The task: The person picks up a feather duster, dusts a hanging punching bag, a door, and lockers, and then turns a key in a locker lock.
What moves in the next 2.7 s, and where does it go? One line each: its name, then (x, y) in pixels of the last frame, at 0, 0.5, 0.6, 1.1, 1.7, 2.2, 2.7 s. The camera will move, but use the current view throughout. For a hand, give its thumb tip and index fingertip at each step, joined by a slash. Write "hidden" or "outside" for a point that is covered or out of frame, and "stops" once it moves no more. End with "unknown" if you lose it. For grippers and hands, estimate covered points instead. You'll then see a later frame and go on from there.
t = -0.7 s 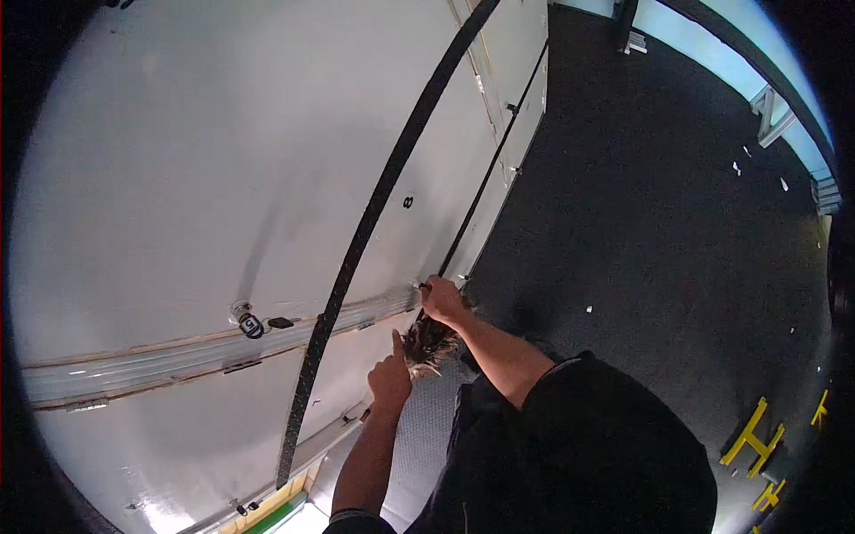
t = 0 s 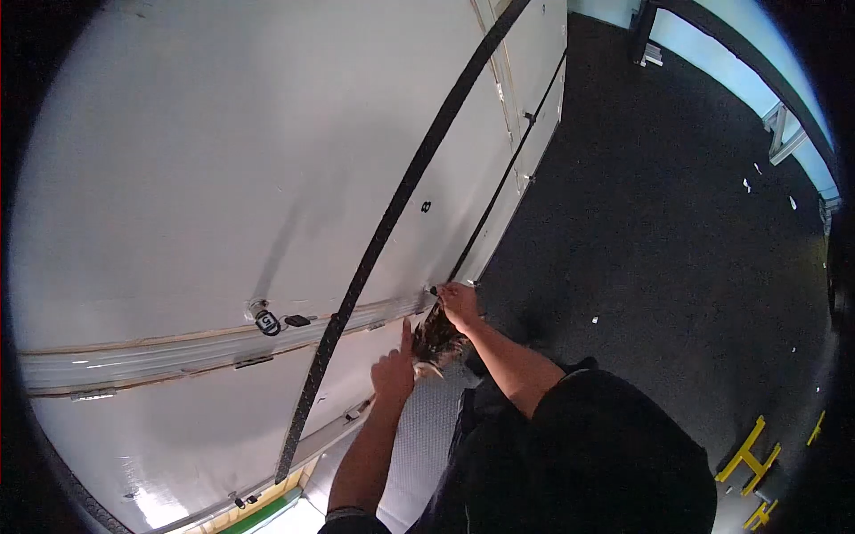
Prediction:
left hand: (404, 363)/(404, 324) (405, 340)/(406, 294) (403, 342)/(406, 296) (404, 344)/(403, 295) (406, 342)/(408, 297) (402, 351)/(405, 308) (404, 355)/(404, 313)
right hand: (438, 289)/(439, 293) (455, 296)/(457, 291) (447, 302)/(447, 297) (438, 298)/(437, 297) (429, 294)/(431, 290) (432, 288)/(429, 290) (432, 291)/(439, 294)

